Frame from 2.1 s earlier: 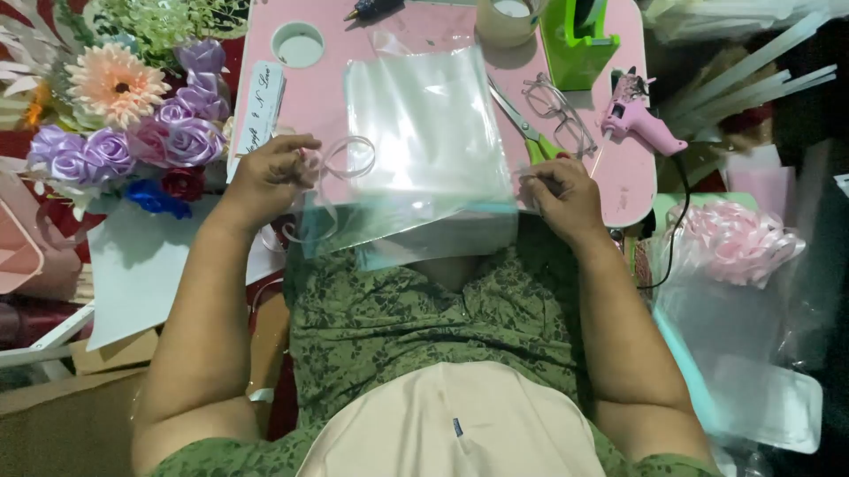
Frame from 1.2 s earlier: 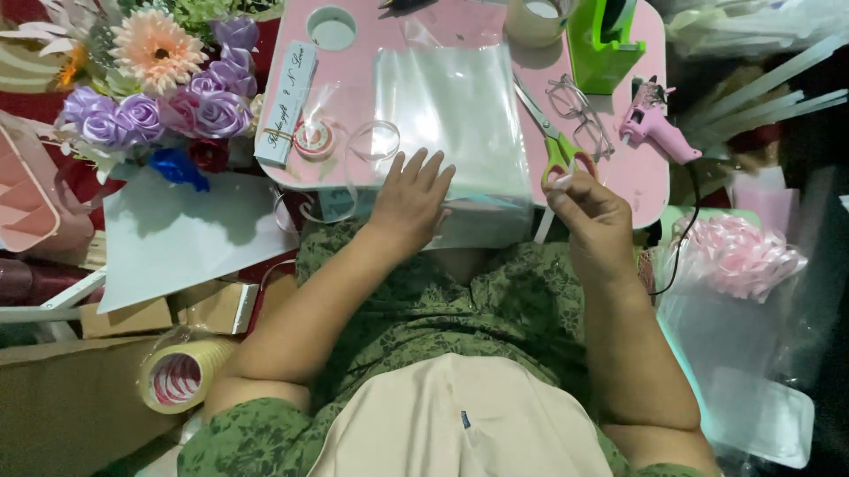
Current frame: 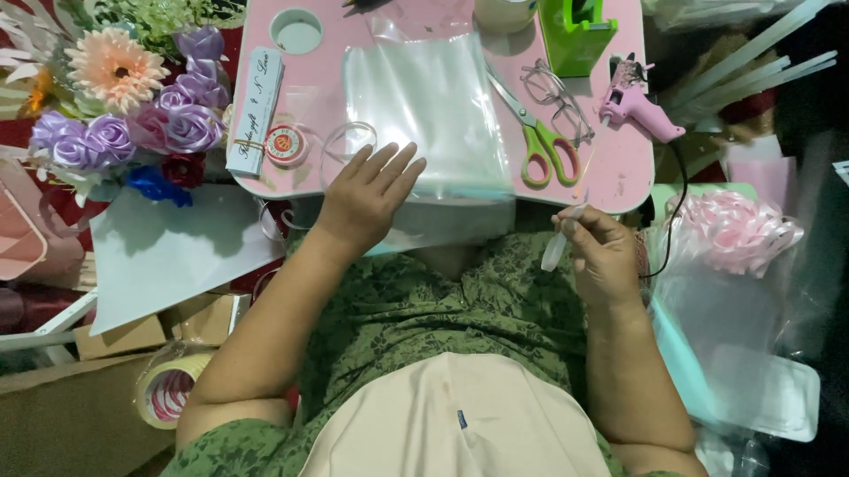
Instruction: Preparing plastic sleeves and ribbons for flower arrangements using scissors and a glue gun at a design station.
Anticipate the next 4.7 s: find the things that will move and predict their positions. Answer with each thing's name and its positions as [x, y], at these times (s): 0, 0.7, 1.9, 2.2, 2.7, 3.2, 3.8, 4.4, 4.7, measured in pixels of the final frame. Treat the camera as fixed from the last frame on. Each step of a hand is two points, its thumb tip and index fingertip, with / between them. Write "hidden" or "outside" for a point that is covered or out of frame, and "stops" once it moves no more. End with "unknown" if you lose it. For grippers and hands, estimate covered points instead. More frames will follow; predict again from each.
short pale pink ribbon strip: [561, 237] [549, 239] [499, 255] [496, 239] [499, 252] [497, 256] [494, 250] [486, 246] [485, 250]
left hand: [401, 176]/[423, 161] [421, 212]/[427, 178] [497, 222]/[497, 217] [497, 220]/[499, 217] [498, 222]/[496, 221] [508, 225]/[507, 223] [505, 227]/[505, 231] [495, 230]/[496, 226] [494, 230]/[492, 218]
right hand: [565, 222]/[568, 218] [552, 222]/[551, 218] [494, 238]/[506, 229] [501, 230]/[508, 225] [507, 232]/[511, 227] [509, 229]/[518, 220] [510, 229]/[519, 227] [495, 231]/[505, 227] [485, 233]/[493, 235]

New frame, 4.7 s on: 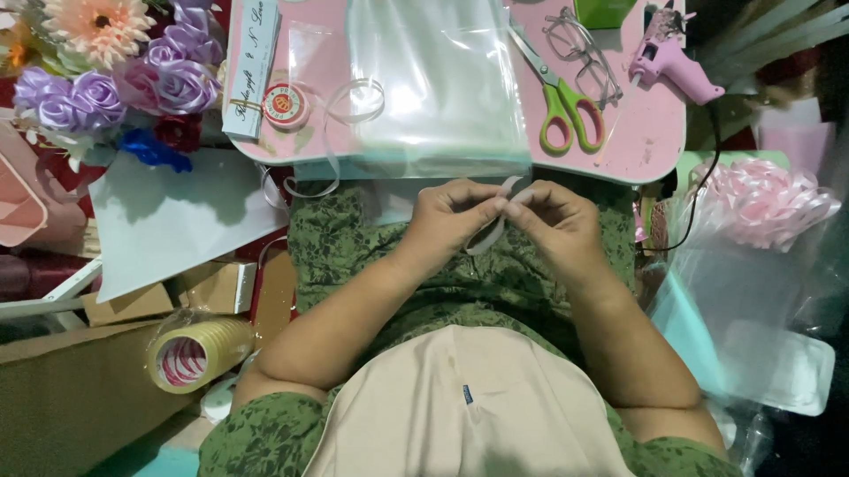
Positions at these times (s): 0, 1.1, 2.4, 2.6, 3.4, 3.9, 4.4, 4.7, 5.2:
short pale pink ribbon strip: [496, 221] [503, 229] [515, 218] [528, 224] [529, 224] [507, 220] [505, 223] [505, 225] [494, 225]
pink hot glue gun: [667, 61] [667, 61] [686, 62] [746, 119] [626, 181] [579, 239] stops
left hand: [506, 200]/[504, 186] [513, 200]/[514, 202] [520, 192]/[519, 202] [536, 202]/[536, 214] [542, 200]/[541, 204] [508, 201]/[511, 204] [507, 208]/[510, 214] [507, 209]/[511, 216] [495, 205]/[502, 210]
right hand: [497, 203]/[505, 205] [514, 191]/[518, 186] [689, 85]/[708, 62] [683, 126]/[717, 114] [549, 196]/[578, 188] [544, 240]/[558, 237] [554, 232]/[565, 236] [549, 233]/[567, 237] [560, 237]/[568, 240]

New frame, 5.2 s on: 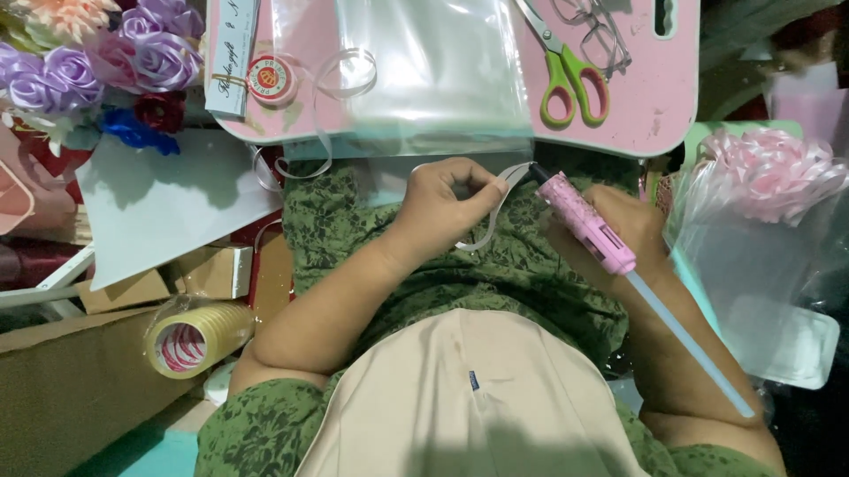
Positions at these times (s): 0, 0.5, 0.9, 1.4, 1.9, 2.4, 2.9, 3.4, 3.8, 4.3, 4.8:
short pale pink ribbon strip: [495, 208] [489, 207] [487, 209] [481, 214] [478, 206] [480, 207] [479, 209] [479, 218] [471, 212] [480, 187] [495, 175]
pink hot glue gun: [584, 221] [572, 223] [563, 226] [570, 221] [558, 222] [564, 216] [557, 221] [556, 218] [643, 141] [664, 42] [666, 47]
left hand: [495, 187]/[503, 191] [492, 187]/[496, 194] [491, 186]/[495, 193] [486, 194]/[491, 198] [482, 189]/[488, 192] [486, 186]/[488, 191] [484, 189]/[488, 196] [485, 199]/[489, 205] [483, 187]/[476, 196] [486, 158]/[484, 169] [499, 147]/[495, 156]
right hand: [565, 220]/[573, 222] [543, 230]/[571, 233] [542, 241]/[558, 230] [543, 257]/[576, 248] [537, 253]/[569, 243] [538, 246]/[567, 235] [537, 218]/[571, 236] [561, 198]/[585, 213] [617, 150]/[634, 161] [663, 62]/[684, 30] [517, 161]/[505, 155]

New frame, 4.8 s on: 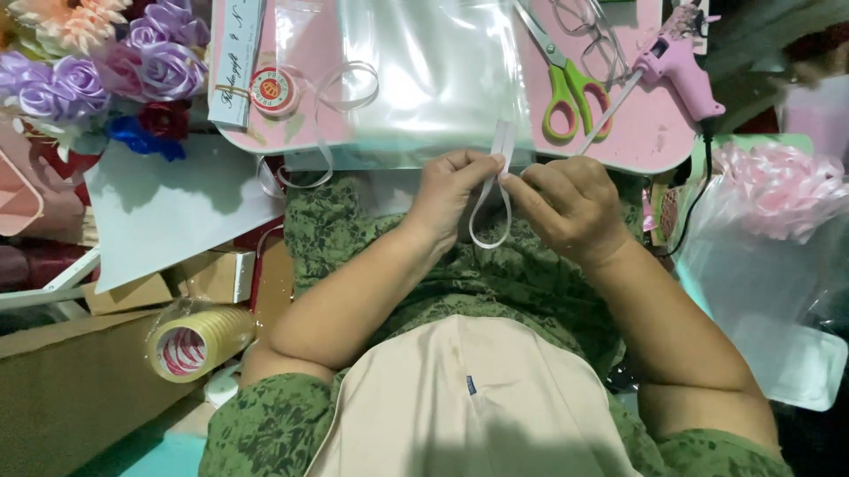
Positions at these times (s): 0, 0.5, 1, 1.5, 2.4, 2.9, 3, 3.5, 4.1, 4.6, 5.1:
short pale pink ribbon strip: [494, 192] [525, 187] [501, 129] [495, 64] [490, 66] [484, 78] [482, 80] [475, 96] [476, 96] [476, 99] [468, 79]
left hand: [499, 163]/[495, 172] [478, 149]/[476, 164] [446, 119]/[446, 140] [452, 47]/[458, 57] [450, 53]/[452, 60] [451, 54]/[452, 60] [451, 53]/[452, 63] [454, 53]/[455, 68] [458, 55]/[457, 71] [462, 59]/[466, 71] [473, 63]/[474, 72]
right hand: [516, 179]/[503, 174] [566, 109]/[579, 110] [550, 84]/[552, 79] [534, 83]/[552, 92] [541, 86]/[546, 84] [543, 85]/[581, 39] [537, 115]/[565, 80] [484, 135]/[511, 101] [488, 146]/[509, 106] [491, 133]/[523, 68] [464, 87]/[472, 63]

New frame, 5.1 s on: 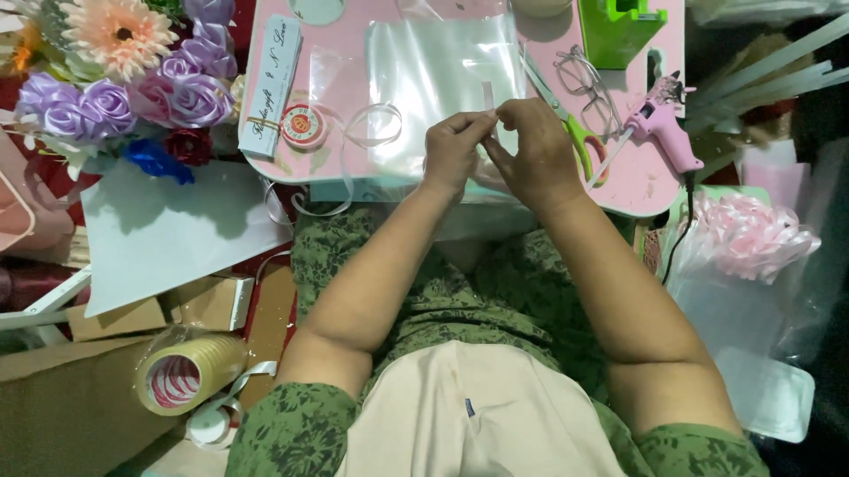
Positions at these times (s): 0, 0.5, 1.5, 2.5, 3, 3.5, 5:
short pale pink ribbon strip: [492, 126] [503, 130] [554, 148] [553, 148] [522, 139] [519, 144] [514, 147]
left hand: [497, 113]/[496, 120] [505, 121]/[509, 127] [502, 127]/[510, 119] [501, 160]/[511, 124] [489, 168]/[482, 117] stops
right hand: [487, 133]/[499, 113] [507, 130]/[509, 110] [557, 116]/[560, 96] [562, 97]/[565, 71] [529, 121]/[532, 103] [530, 129]/[523, 124] [526, 134]/[517, 115]

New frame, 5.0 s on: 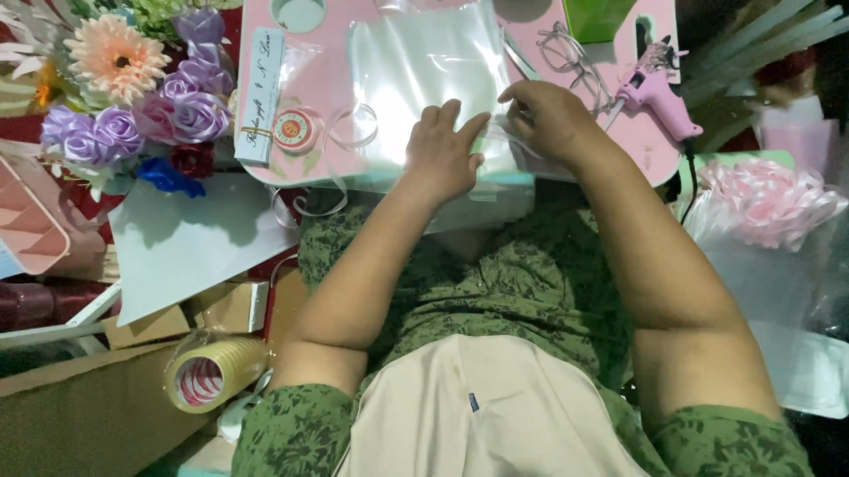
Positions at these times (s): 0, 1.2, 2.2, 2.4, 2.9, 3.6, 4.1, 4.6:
short pale pink ribbon strip: [501, 133] [519, 138] [488, 119] [484, 92] [484, 126] [478, 125] [475, 129] [465, 130]
pink hot glue gun: [655, 91] [655, 91] [655, 91] [655, 91] [651, 93] [679, 88] [566, 116] [563, 116]
left hand: [481, 155]/[483, 111] [481, 157]/[471, 121] [483, 120]/[467, 78] [455, 117]/[453, 81] [440, 127]/[471, 99] [430, 137]/[467, 102] [434, 135]/[456, 115] [425, 125]/[442, 109]
right hand: [512, 118]/[502, 100] [561, 132]/[565, 99] [484, 95]/[475, 72] [508, 97]/[509, 65] [658, 129]/[672, 106] [685, 122]/[704, 97] [555, 154]/[534, 104] [551, 152]/[540, 126]

